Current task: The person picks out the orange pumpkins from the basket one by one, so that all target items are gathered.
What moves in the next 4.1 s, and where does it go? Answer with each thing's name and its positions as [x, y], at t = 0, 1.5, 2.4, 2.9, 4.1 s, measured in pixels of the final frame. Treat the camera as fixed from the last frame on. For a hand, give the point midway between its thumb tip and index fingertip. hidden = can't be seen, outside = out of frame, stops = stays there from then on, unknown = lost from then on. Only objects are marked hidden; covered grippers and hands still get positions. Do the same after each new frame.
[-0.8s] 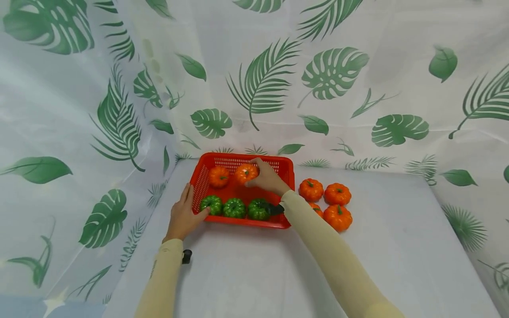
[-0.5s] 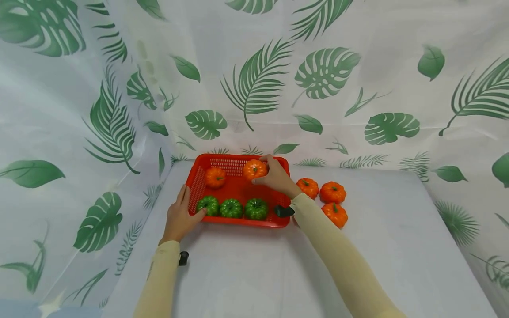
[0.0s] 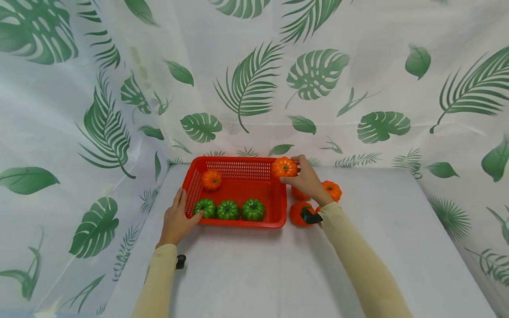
orange pumpkin: [284, 168] [359, 190] [353, 196] stops
right hand: [294, 168] [372, 190] [366, 183] [339, 167] [242, 173]

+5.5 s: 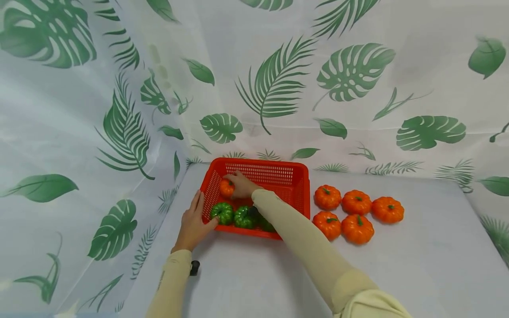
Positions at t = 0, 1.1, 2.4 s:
orange pumpkin: [228, 187] [253, 177] [352, 198]
right hand: [235, 187] [261, 178] [361, 198]

